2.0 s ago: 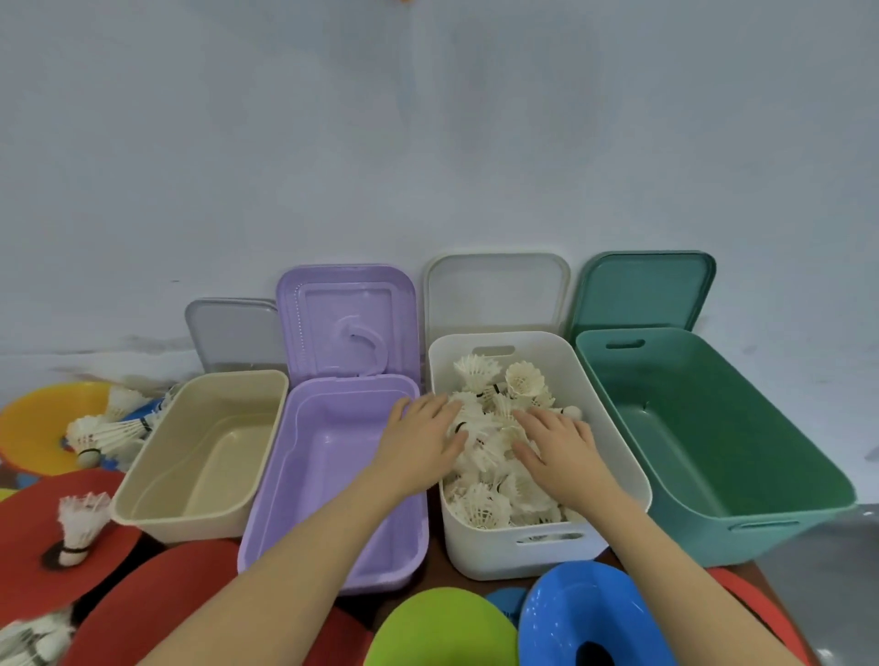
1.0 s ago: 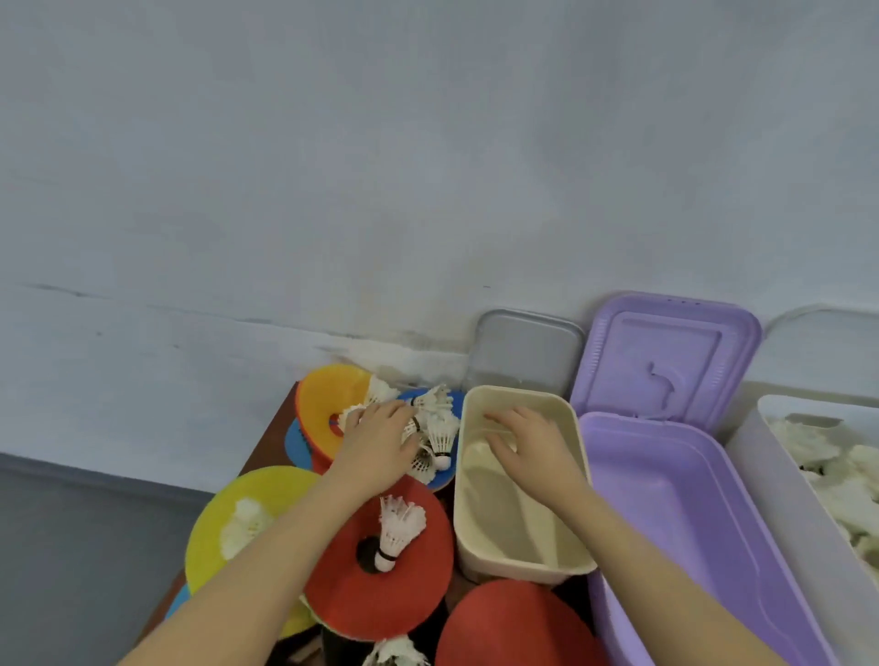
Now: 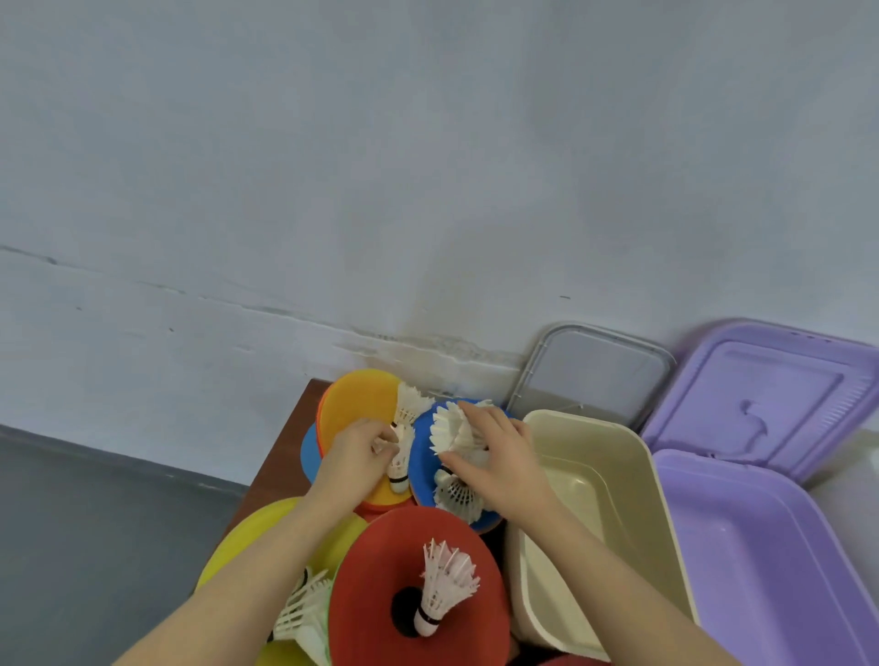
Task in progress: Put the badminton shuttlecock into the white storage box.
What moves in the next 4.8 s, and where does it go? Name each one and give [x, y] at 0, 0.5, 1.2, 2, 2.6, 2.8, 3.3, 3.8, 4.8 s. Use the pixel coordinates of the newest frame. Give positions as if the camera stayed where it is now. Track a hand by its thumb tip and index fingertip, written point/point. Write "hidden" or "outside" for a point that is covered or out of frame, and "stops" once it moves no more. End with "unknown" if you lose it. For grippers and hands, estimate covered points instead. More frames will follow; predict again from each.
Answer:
white feather shuttlecock: [400, 455] [496, 436] outside outside hidden hidden hidden hidden hidden
white feather shuttlecock: [455, 431] [582, 482] outside hidden hidden hidden hidden hidden hidden
white feather shuttlecock: [409, 405] [409, 405] [409, 405] [409, 405] [409, 405] [409, 405] [409, 405] [420, 407] [427, 388]
white feather shuttlecock: hidden hidden hidden hidden hidden hidden hidden [468, 420] [478, 403]
left hand: [395, 441]/[398, 443] [502, 450]/[492, 445] outside outside outside outside/[853, 492] [537, 455]/[531, 414] [422, 414]/[418, 381] [434, 393]/[432, 367]
right hand: [443, 447]/[457, 396] [570, 513]/[581, 449] outside outside outside outside [639, 481]/[625, 439] [479, 410]/[480, 377] [485, 414]/[488, 399]

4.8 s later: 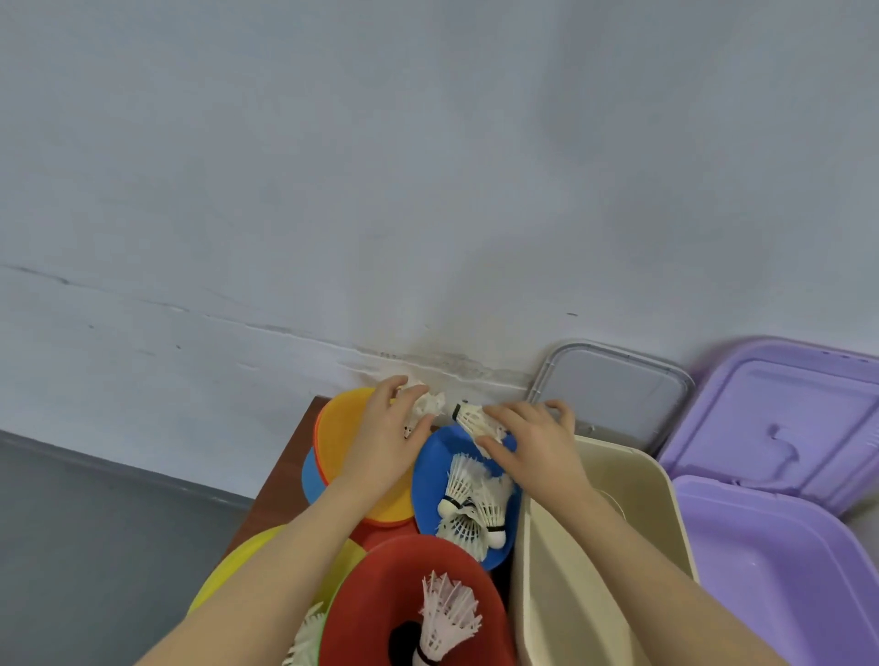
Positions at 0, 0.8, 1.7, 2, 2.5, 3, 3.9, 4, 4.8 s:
white feather shuttlecock: [423, 406] [862, 577] outside outside outside outside hidden hidden hidden
white feather shuttlecock: [477, 422] outside outside outside outside hidden hidden hidden hidden
white feather shuttlecock: [253, 609] [253, 609] [253, 609] [253, 609] [253, 609] [253, 609] [273, 608] [276, 608] [309, 562]
pinkish white feather shuttlecock: [444, 618] [444, 618] [444, 618] [444, 618] [444, 618] [444, 618] [433, 626] [423, 632] [462, 605]
left hand: [428, 413]/[427, 385] outside outside outside outside outside/[873, 638] [296, 627]/[293, 563] [279, 627]/[273, 559] [318, 607]/[317, 535]
right hand: [481, 436]/[486, 419] outside outside outside outside outside [423, 649]/[424, 576] [429, 639]/[412, 592] [471, 632]/[452, 600]

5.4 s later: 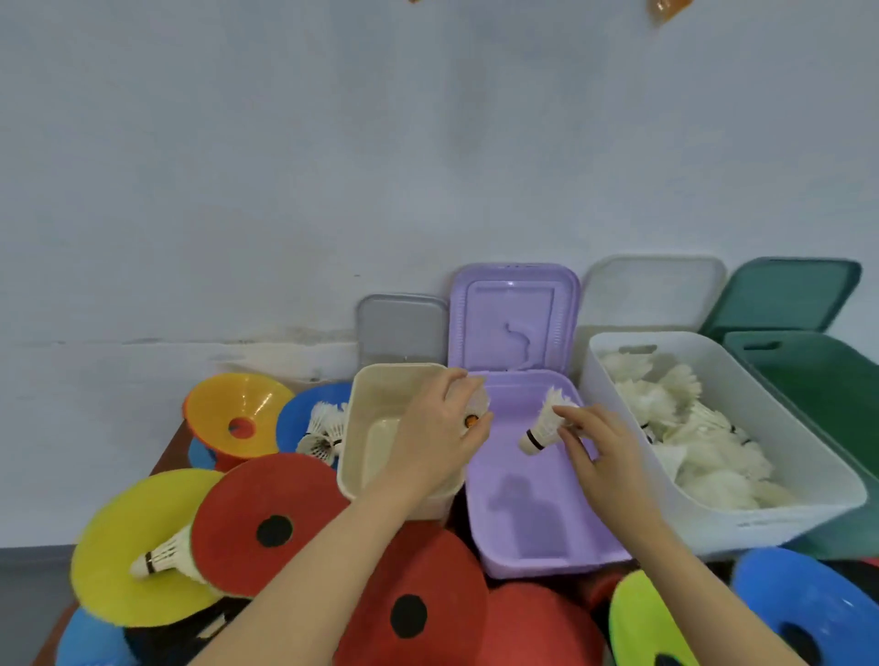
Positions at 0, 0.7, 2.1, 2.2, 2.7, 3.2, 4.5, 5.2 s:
pinkish white feather shuttlecock: [548, 420] [771, 461] hidden hidden hidden hidden hidden hidden
white feather shuttlecock: [293, 642] [293, 642] [293, 642] [293, 642] [293, 642] [296, 638] [489, 485] [702, 467]
white feather shuttlecock: [299, 603] [299, 603] [299, 603] [299, 603] [299, 603] [300, 604] [553, 480] [787, 470]
left hand: [486, 411]/[477, 381] [721, 470]/[712, 446] [428, 495]/[428, 456] [372, 512]/[381, 473] [253, 637]/[263, 610] outside/[272, 640] [474, 513]/[470, 473] [724, 470]/[707, 441]
right hand: [564, 429]/[554, 410] [808, 455]/[777, 435] [501, 489]/[490, 474] [454, 512]/[446, 493] [313, 589]/[320, 561] [317, 598]/[314, 615] [587, 481]/[578, 477] [809, 461]/[799, 458]

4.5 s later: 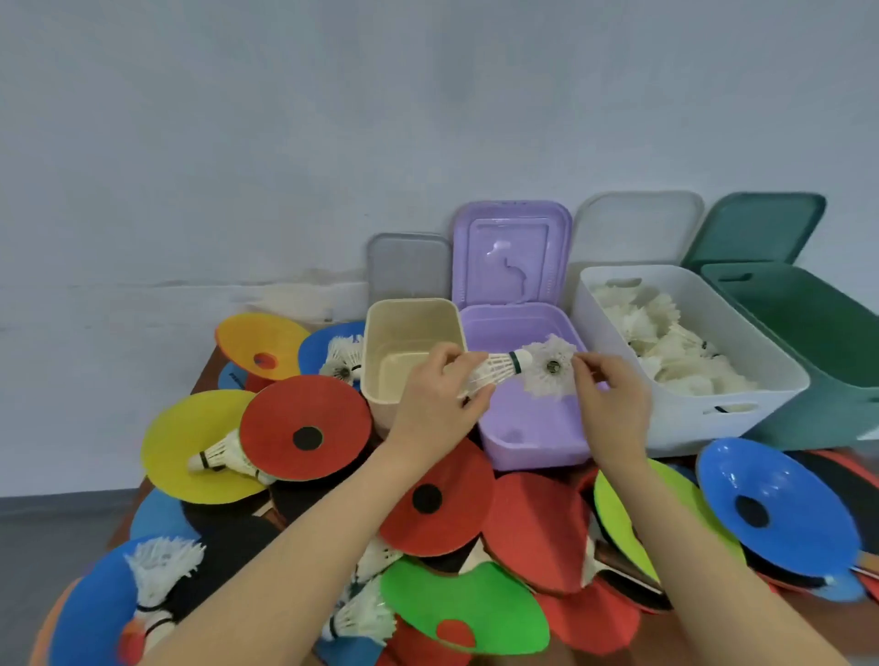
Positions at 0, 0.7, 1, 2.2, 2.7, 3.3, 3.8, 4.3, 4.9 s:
white feather shuttlecock: [497, 368] [676, 367] stops
white feather shuttlecock: [549, 365] [766, 360] hidden hidden hidden hidden hidden hidden hidden
white feather shuttlecock: [342, 575] [342, 575] [342, 575] [342, 575] [342, 575] [342, 575] [336, 598] [310, 582] [397, 448]
white feather shuttlecock: [360, 617] [360, 617] [360, 617] [360, 617] [360, 617] [360, 617] [376, 618] [366, 624] [452, 474]
left hand: [486, 383]/[482, 356] [693, 365]/[681, 345] [687, 371]/[673, 354] [552, 418]/[537, 405] [366, 521]/[365, 503] [338, 551]/[340, 537] [317, 572]/[325, 567] [283, 566]/[293, 551] [375, 431]/[380, 418]
right hand: [577, 362]/[570, 361] [764, 355]/[756, 354] [736, 380]/[726, 351] [623, 416]/[607, 407] [430, 531]/[425, 509] [373, 542]/[359, 525] [368, 643]/[375, 586] [357, 633]/[357, 599] [451, 492]/[448, 464]

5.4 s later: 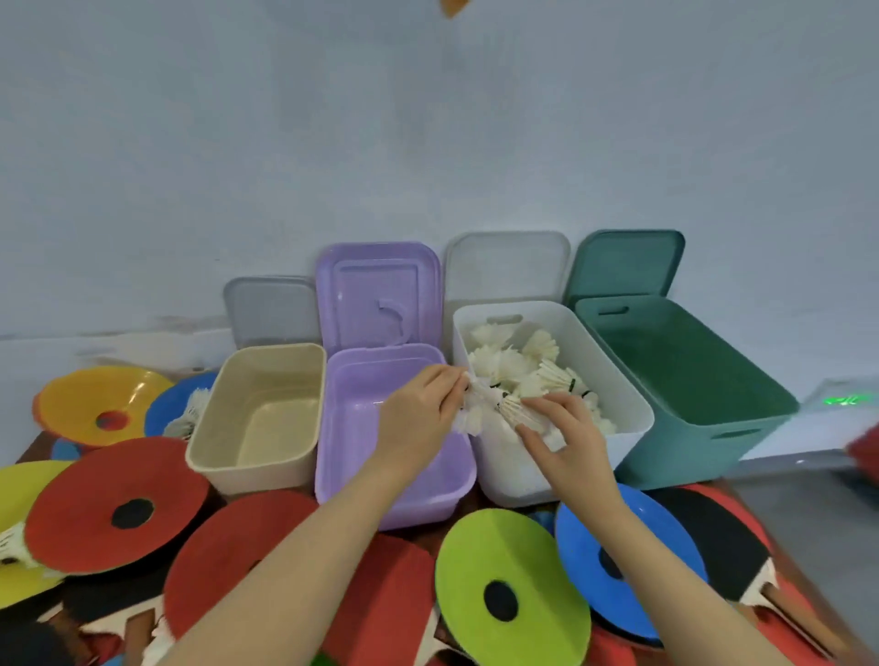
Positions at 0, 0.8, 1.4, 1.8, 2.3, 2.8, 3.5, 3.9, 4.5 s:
frayed white feather shuttlecock: outside outside outside outside outside outside outside outside [260, 419]
white feather shuttlecock: outside outside outside outside outside outside outside outside [301, 464]
left hand: [462, 378]/[466, 373] [523, 391]/[504, 363] [472, 383]/[454, 351] [270, 467]/[281, 443] [43, 578]/[66, 540] outside outside outside [227, 429]/[237, 414]
right hand: [519, 428]/[522, 403] [569, 399]/[562, 380] [532, 402]/[523, 391] [354, 459]/[353, 444] [127, 581]/[138, 554] outside outside outside [284, 472]/[288, 444]

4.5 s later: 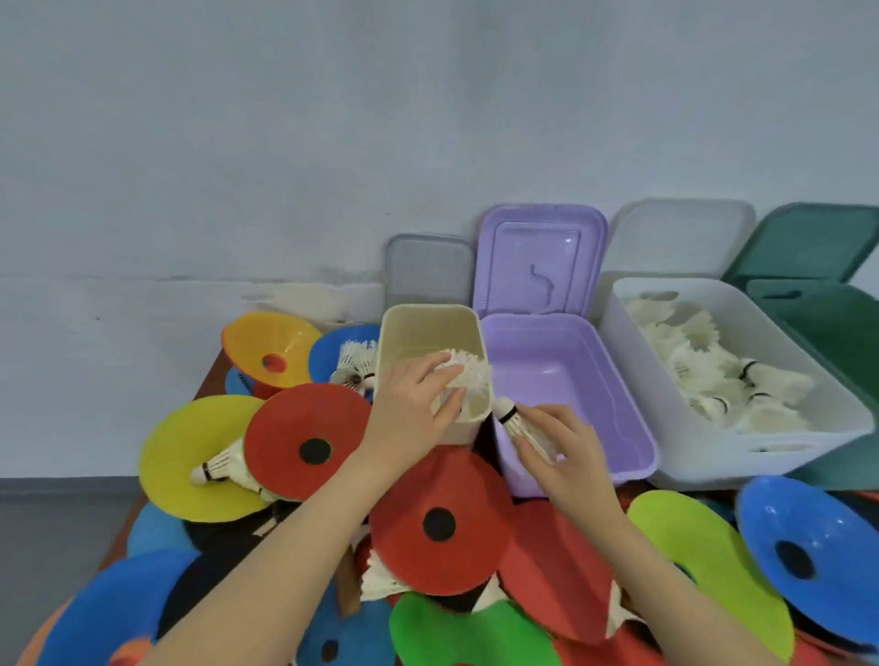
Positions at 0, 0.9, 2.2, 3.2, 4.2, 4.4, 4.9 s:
frayed white feather shuttlecock: [464, 378] [711, 296] hidden hidden hidden hidden hidden
white feather shuttlecock: [523, 427] [740, 312] hidden hidden hidden hidden hidden
white feather shuttlecock: hidden hidden hidden [355, 380] [359, 328] [424, 329] [664, 329]
white feather shuttlecock: hidden hidden hidden [375, 364] [387, 312] [456, 315] [693, 330]
left hand: [458, 386]/[458, 372] [713, 288]/[706, 270] [527, 315]/[512, 314] [350, 356]/[354, 347] [357, 290]/[362, 298] [425, 293]/[429, 298] [674, 294]/[667, 297]
right hand: [517, 434]/[513, 406] [739, 316]/[743, 301] [587, 315]/[575, 300] [357, 330]/[357, 318] [403, 297]/[395, 293] [474, 303]/[473, 298] [726, 317]/[731, 313]

